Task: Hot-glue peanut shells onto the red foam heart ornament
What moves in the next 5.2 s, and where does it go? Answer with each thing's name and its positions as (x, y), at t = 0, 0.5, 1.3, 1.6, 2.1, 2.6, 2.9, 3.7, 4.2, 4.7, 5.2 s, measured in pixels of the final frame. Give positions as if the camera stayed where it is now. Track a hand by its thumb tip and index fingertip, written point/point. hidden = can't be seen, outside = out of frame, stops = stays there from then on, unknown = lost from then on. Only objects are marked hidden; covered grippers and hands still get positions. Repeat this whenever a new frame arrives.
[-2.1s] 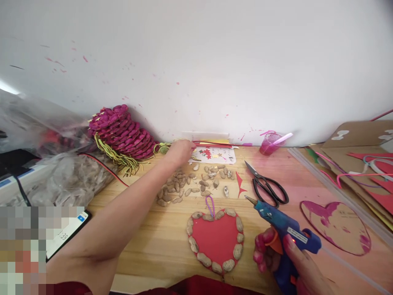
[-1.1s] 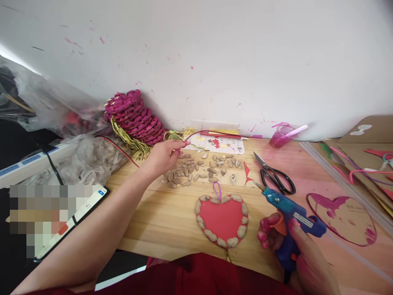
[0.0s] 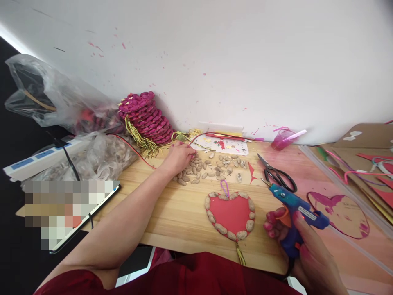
red and black cable: (189, 144) (186, 146) (187, 145) (186, 147) (186, 148) (181, 156) (177, 159) (185, 150) (189, 145) stops
left hand: (192, 155)/(196, 156) (185, 144)/(190, 140) (189, 147)/(187, 156) (186, 144)/(187, 153) (185, 142)/(185, 149) (178, 148)/(182, 147) (175, 160)/(173, 163) (180, 155)/(186, 154) (182, 153)/(189, 154) (184, 154)/(188, 154) (191, 152)/(196, 153)

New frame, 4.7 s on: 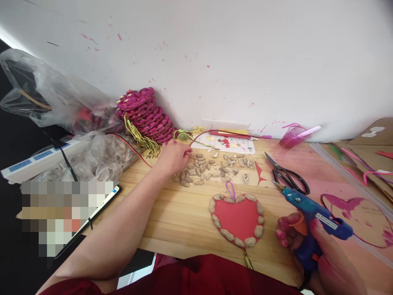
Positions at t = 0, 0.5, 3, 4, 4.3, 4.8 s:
blue hot glue gun: (315, 215) (317, 217) (385, 239) (387, 240) stops
black scissors: (285, 174) (285, 174) (285, 174) (267, 165) (258, 160) (245, 158)
peanut shell: hidden hidden (206, 161) (220, 163) (222, 167) (226, 164)
left hand: (187, 154)/(191, 153) (194, 151)/(200, 152) (211, 159)/(207, 158) (219, 166)/(222, 158) (219, 170)/(222, 161) (225, 168)/(221, 159)
right hand: (306, 220)/(296, 220) (305, 219)/(294, 221) (372, 238)/outside unknown

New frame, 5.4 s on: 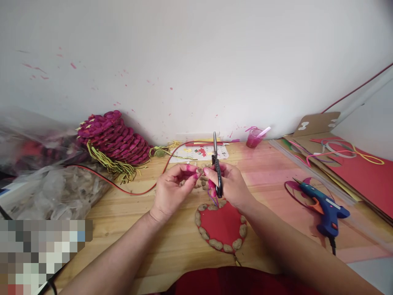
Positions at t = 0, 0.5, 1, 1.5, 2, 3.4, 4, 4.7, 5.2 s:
black scissors: (217, 168) (204, 182) stops
peanut shell: (201, 171) (185, 160) (187, 161) (186, 161) (185, 161) (189, 166) stops
left hand: (198, 175)/(196, 171) (184, 164)/(179, 161) (189, 167)/(183, 163) (187, 166)/(182, 163) (186, 164)/(181, 163) (190, 168)/(186, 165) stops
right hand: (202, 171)/(209, 176) (198, 190)/(212, 187) (198, 188)/(214, 188) (197, 188)/(215, 189) (200, 184)/(216, 188) (203, 184)/(217, 184) (203, 184)/(217, 184) (201, 186)/(217, 186) (201, 185)/(218, 188)

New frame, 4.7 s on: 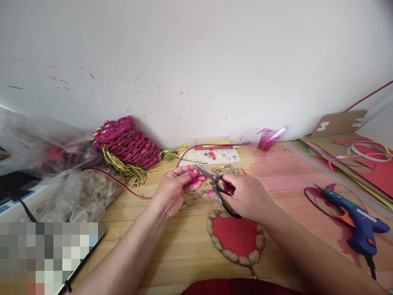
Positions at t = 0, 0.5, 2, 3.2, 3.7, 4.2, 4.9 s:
black scissors: (220, 186) (219, 186) (220, 185) (249, 166) (252, 168) (258, 172) (258, 172)
peanut shell: (199, 170) (198, 170) (200, 171) (204, 171) (206, 174) (208, 175) (201, 200)
left hand: (197, 172)/(196, 169) (198, 172)/(196, 169) (202, 175)/(197, 171) (202, 175)/(199, 166) (204, 178)/(201, 169) (207, 179)/(205, 169) (193, 216)/(205, 208)
right hand: (213, 191)/(230, 191) (213, 190)/(230, 193) (213, 190)/(232, 191) (246, 168)/(256, 173) (252, 165)/(253, 165) (236, 167)/(235, 168) (265, 179)/(262, 176)

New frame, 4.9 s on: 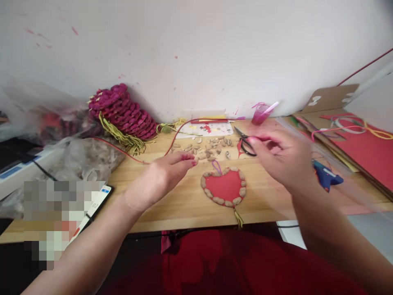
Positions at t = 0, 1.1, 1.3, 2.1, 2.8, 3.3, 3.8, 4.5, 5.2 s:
blue hot glue gun: (325, 175) (325, 175) (325, 175) (325, 175) (325, 175) (324, 178) (340, 192) (301, 199) (280, 183)
peanut shell: (195, 161) (176, 183) stops
left hand: (188, 171)/(198, 166) (174, 184)/(177, 186) (174, 184)/(177, 186) (175, 185)/(175, 187) (171, 184)/(171, 184) (162, 186)/(164, 183) (157, 193)/(161, 190) (157, 191)/(164, 188) (171, 187)/(173, 185)
right hand: (250, 141)/(248, 140) (262, 173)/(263, 172) (259, 172)/(260, 170) (248, 186)/(248, 185) (311, 181)/(317, 188) (314, 184)/(328, 200) (338, 193)/(333, 197) (287, 206)/(283, 212) (270, 189)/(263, 192)

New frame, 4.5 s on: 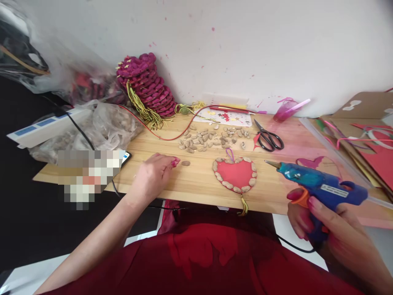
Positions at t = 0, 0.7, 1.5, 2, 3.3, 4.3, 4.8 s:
blue hot glue gun: (322, 190) (300, 174) (310, 160) (313, 160) (318, 159) (319, 158) (314, 157)
peanut shell: (185, 163) (188, 162) (247, 165) (247, 164) (243, 158) stops
left hand: (173, 162)/(178, 162) (185, 162)/(187, 162) (245, 164)/(247, 165) (245, 159)/(249, 160) (245, 148)/(233, 156) (245, 151)/(243, 153) (238, 150)/(242, 152)
right hand: (304, 195)/(297, 201) (286, 180)/(276, 183) (290, 167)/(280, 170) (288, 170)/(280, 170) (294, 169)/(286, 171) (293, 170)/(283, 172) (291, 172)/(281, 174)

